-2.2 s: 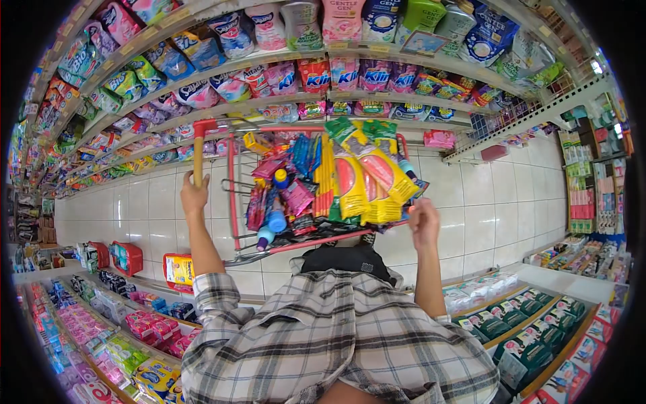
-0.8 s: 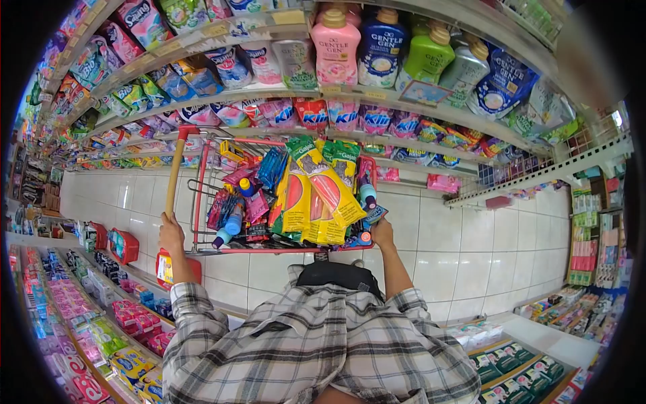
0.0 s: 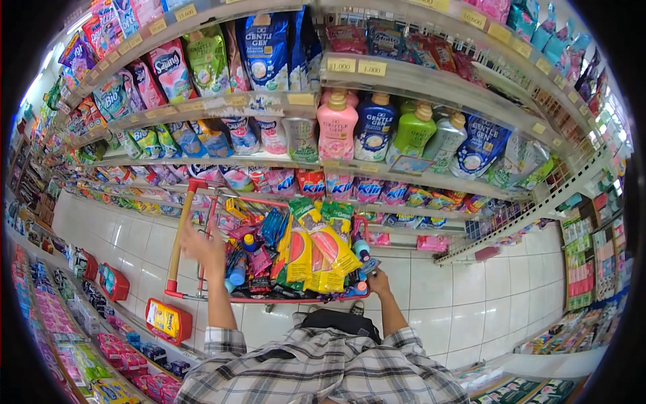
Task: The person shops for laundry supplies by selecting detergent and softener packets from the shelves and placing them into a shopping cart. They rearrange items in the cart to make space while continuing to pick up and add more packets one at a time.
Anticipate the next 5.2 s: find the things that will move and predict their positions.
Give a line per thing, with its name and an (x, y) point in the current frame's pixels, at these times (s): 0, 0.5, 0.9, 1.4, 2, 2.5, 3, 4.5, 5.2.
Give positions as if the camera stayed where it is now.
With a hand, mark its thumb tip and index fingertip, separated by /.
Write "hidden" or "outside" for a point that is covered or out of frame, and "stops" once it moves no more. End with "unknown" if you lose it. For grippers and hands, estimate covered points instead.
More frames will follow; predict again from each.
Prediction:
pink softener sachet: (346, 38) (350, 40) (353, 41) (353, 38) (366, 55) (224, 254) (226, 257) hidden hidden
pink softener sachet: hidden hidden hidden hidden hidden hidden hidden (365, 35) (221, 195)
left hand: (210, 222)/(190, 217) (370, 42)/(360, 35) (361, 52)/(346, 19) (353, 42)/(343, 14) (350, 50)/(357, 45) (217, 241)/(220, 236) (218, 253)/(220, 251) (359, 43)/(353, 27) (227, 201)/(217, 192)
right hand: (369, 272)/(370, 270) (403, 317)/(402, 319) (401, 326)/(401, 324) (402, 319)/(400, 319) (396, 325)/(395, 326) (392, 324)/(392, 326) (388, 318)/(388, 317) (402, 315)/(401, 316) (389, 323)/(389, 324)

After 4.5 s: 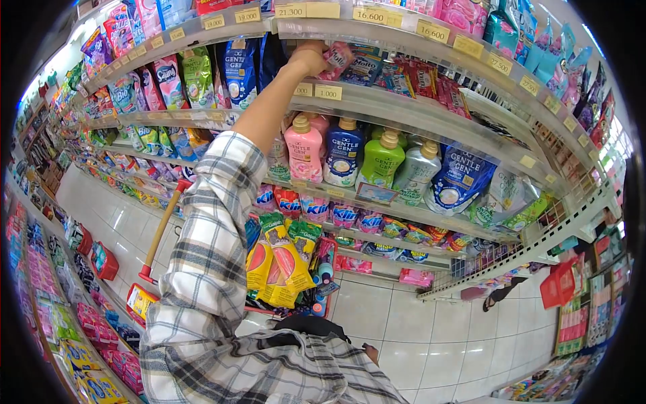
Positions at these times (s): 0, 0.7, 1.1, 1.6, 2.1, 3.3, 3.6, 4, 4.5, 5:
pink softener sachet: (336, 60) (193, 198) (192, 251) (200, 249) hidden hidden hidden hidden hidden hidden
pink softener sachet: hidden hidden hidden hidden hidden (322, 72) (324, 65) (326, 51) (283, 127) (208, 250)
left hand: (329, 67)/(326, 51) (196, 204)/(189, 194) (187, 248)/(184, 239) (193, 247)/(195, 239) (227, 218)/(224, 213) (336, 76)/(331, 52) (325, 64)/(321, 55) (306, 46)/(309, 46) (286, 122)/(274, 107) (200, 240)/(194, 233)
right hand: (362, 344)/(362, 345) (348, 350)/(349, 351) (347, 341)/(346, 343) (348, 350)/(347, 351) (346, 334)/(346, 336) (367, 316)/(369, 319) (391, 297)/(392, 300) (396, 299)/(396, 303) (397, 314)/(396, 312) (395, 310)/(395, 312)

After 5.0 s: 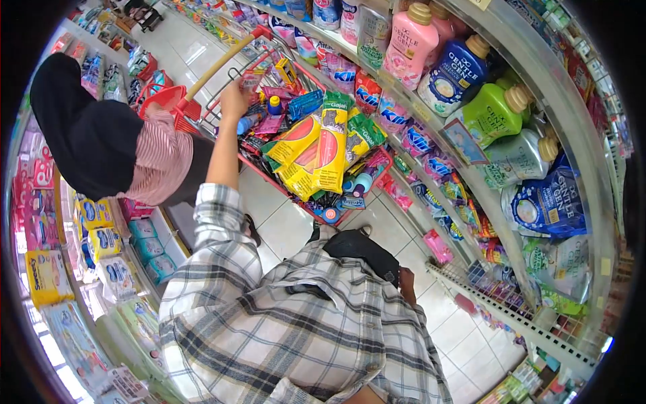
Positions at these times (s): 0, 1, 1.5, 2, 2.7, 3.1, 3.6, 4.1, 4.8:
blue Molto softener sachet: (519, 11) (519, 11) (519, 11) (525, 12) outside (403, 21) (288, 91) (311, 99) (316, 97)
left hand: (247, 89)/(245, 80) (305, 55)/(293, 49) outside (537, 29)/outside (533, 7)/outside outside (286, 88)/(286, 78) (305, 97)/(306, 93) (318, 102)/(319, 92)
right hand: (398, 266)/(397, 267) (381, 273)/(381, 275) (376, 287)/(374, 289) (381, 281)/(378, 281) (398, 281)/(400, 279) (393, 278)/(396, 275) (391, 275)/(393, 273) (397, 268)/(396, 269) (395, 267)/(392, 269)

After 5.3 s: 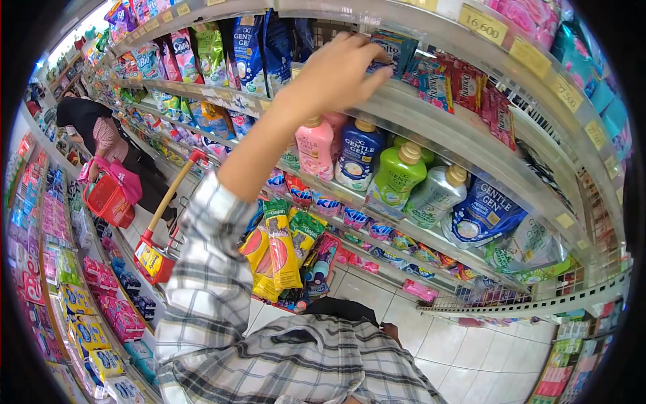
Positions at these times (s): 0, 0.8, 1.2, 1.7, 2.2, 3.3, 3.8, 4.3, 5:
blue Molto softener sachet: (386, 55) (375, 49) (396, 70) (244, 188) (256, 210) hidden hidden hidden hidden
blue Molto softener sachet: hidden hidden hidden hidden hidden (397, 57) (394, 58) (400, 57) (241, 190)
left hand: (384, 74)/(380, 56) (377, 59)/(374, 20) (370, 64)/(386, 51) (241, 200)/(239, 183) (251, 219)/(253, 210) (413, 64)/(406, 37) (413, 66)/(399, 42) (400, 52)/(391, 35) (243, 202)/(237, 176)
right hand: (378, 325)/(380, 325) (373, 341)/(376, 339) (377, 331)/(379, 327) (379, 334)/(380, 332) (380, 329)/(380, 329) (375, 339)/(375, 339) (388, 337)/(387, 336) (390, 329)/(390, 328) (388, 337)/(387, 338)

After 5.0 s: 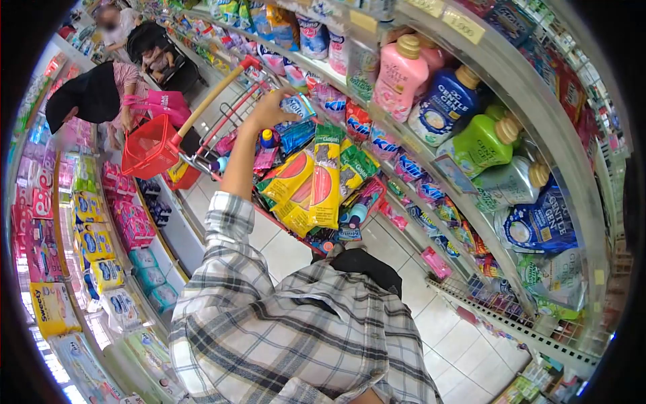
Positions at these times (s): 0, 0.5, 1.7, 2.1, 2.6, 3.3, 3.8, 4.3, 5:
blue Molto softener sachet: (297, 106) (305, 131) hidden hidden hidden hidden hidden hidden hidden
blue Molto softener sachet: hidden hidden (520, 27) (522, 31) (525, 29) (502, 7) (310, 69) (300, 132) hidden
left hand: (296, 120)/(296, 90) (296, 136)/(300, 129) (522, 41)/(524, 14) (519, 47)/(522, 17) (520, 42)/(523, 12) (526, 15)/(527, 23) (309, 83)/(319, 57) (291, 140)/(302, 123) (324, 103)/(318, 100)
right hand: (395, 302)/(393, 303) (394, 303)/(392, 304) (389, 295)/(390, 294) (383, 308)/(385, 309) (391, 299)/(389, 299) (378, 303)/(381, 305) (390, 292)/(389, 292) (386, 300)/(384, 302) (386, 299)/(386, 298)

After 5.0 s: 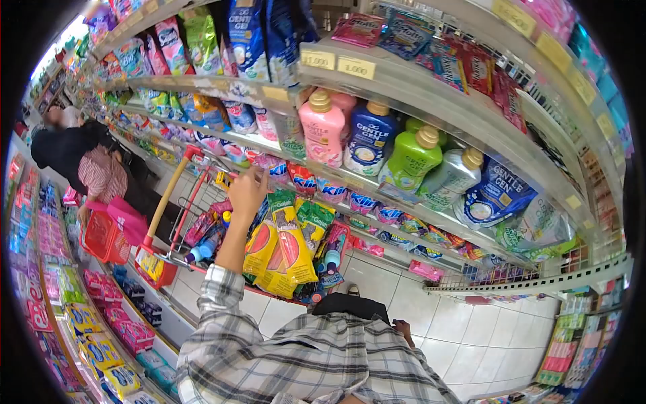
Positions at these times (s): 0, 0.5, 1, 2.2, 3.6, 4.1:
blue Molto softener sachet: (406, 35) (406, 35) (385, 41) (288, 80) (264, 202) hidden
left hand: (266, 175)/(261, 174) (439, 60)/(428, 40) (439, 45)/(422, 25) (303, 104)/(315, 81) (258, 202)/(258, 203) (296, 119)/(290, 112)

